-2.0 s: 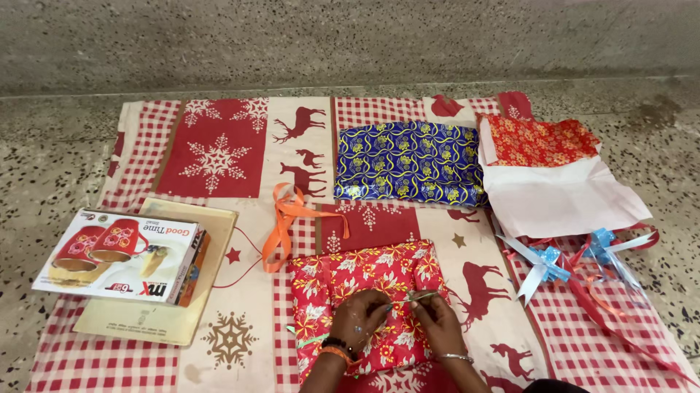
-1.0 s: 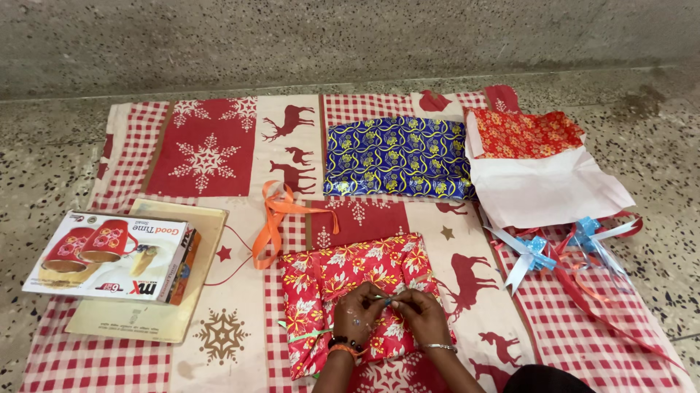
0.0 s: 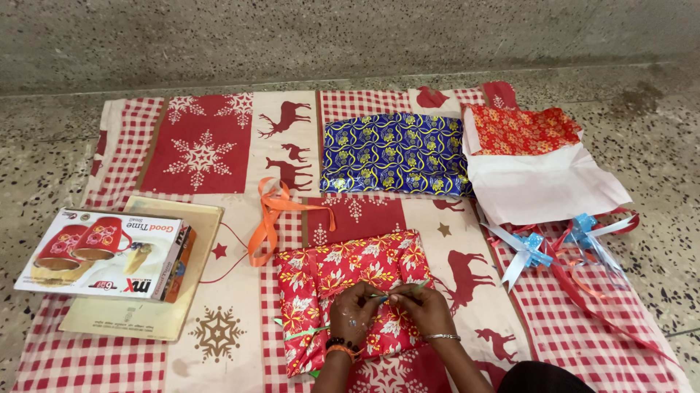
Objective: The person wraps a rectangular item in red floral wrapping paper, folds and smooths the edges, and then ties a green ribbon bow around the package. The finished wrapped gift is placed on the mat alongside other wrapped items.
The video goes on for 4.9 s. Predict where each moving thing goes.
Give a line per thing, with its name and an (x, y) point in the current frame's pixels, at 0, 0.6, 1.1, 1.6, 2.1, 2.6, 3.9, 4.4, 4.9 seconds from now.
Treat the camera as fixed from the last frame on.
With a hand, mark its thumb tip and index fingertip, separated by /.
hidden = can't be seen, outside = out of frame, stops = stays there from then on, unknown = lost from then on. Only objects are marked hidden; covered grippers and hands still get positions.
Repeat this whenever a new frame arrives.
left hand: (382, 294)/(380, 296) (387, 294)/(378, 294) (390, 315)/(388, 312) (393, 310)/(387, 301) (385, 305)/(392, 299) (383, 291)/(382, 292) (374, 299)/(372, 295) (374, 306)/(369, 296) (370, 301)/(369, 296)
right hand: (394, 297)/(392, 293) (396, 299)/(395, 293) (400, 300)/(395, 297) (404, 309)/(401, 305) (405, 305)/(402, 298) (401, 299)/(400, 293) (406, 310)/(407, 303) (397, 307)/(400, 309) (398, 309)/(396, 305)

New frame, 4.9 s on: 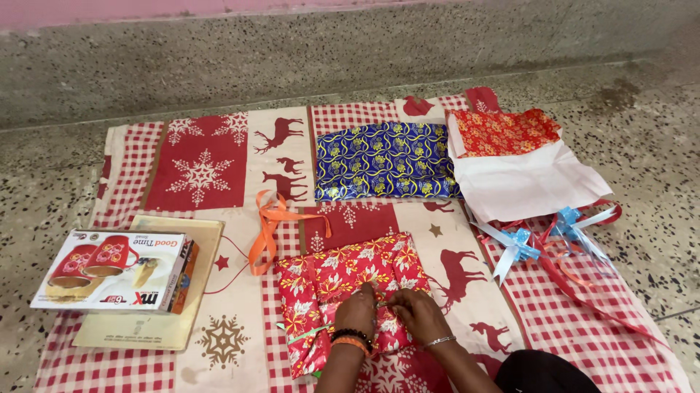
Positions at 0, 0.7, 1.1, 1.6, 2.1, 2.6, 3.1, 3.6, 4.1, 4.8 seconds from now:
left hand: (367, 300)/(367, 296) (389, 295)/(386, 291) (380, 299)/(378, 299) (378, 300)/(377, 302) (384, 306)/(383, 300) (383, 304)/(380, 299) (390, 302)/(382, 298) (391, 303)/(383, 299) (388, 303)/(382, 299) (384, 296)/(382, 297)

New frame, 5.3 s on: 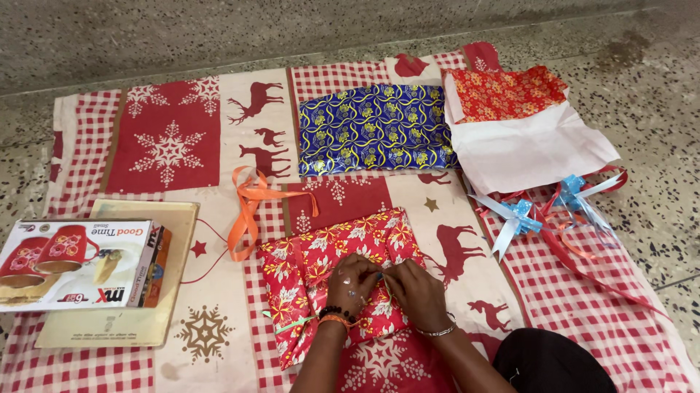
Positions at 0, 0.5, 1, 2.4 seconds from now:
red floral wrapped package: (343, 284) (343, 284) (343, 284) (358, 291)
left hand: (377, 274)/(377, 270) (375, 276)/(375, 272) (371, 274)/(368, 271) (286, 326)/(280, 311)
right hand: (386, 277)/(389, 272) (386, 277)/(390, 272) (394, 277)/(393, 274) (429, 277)/(432, 267)

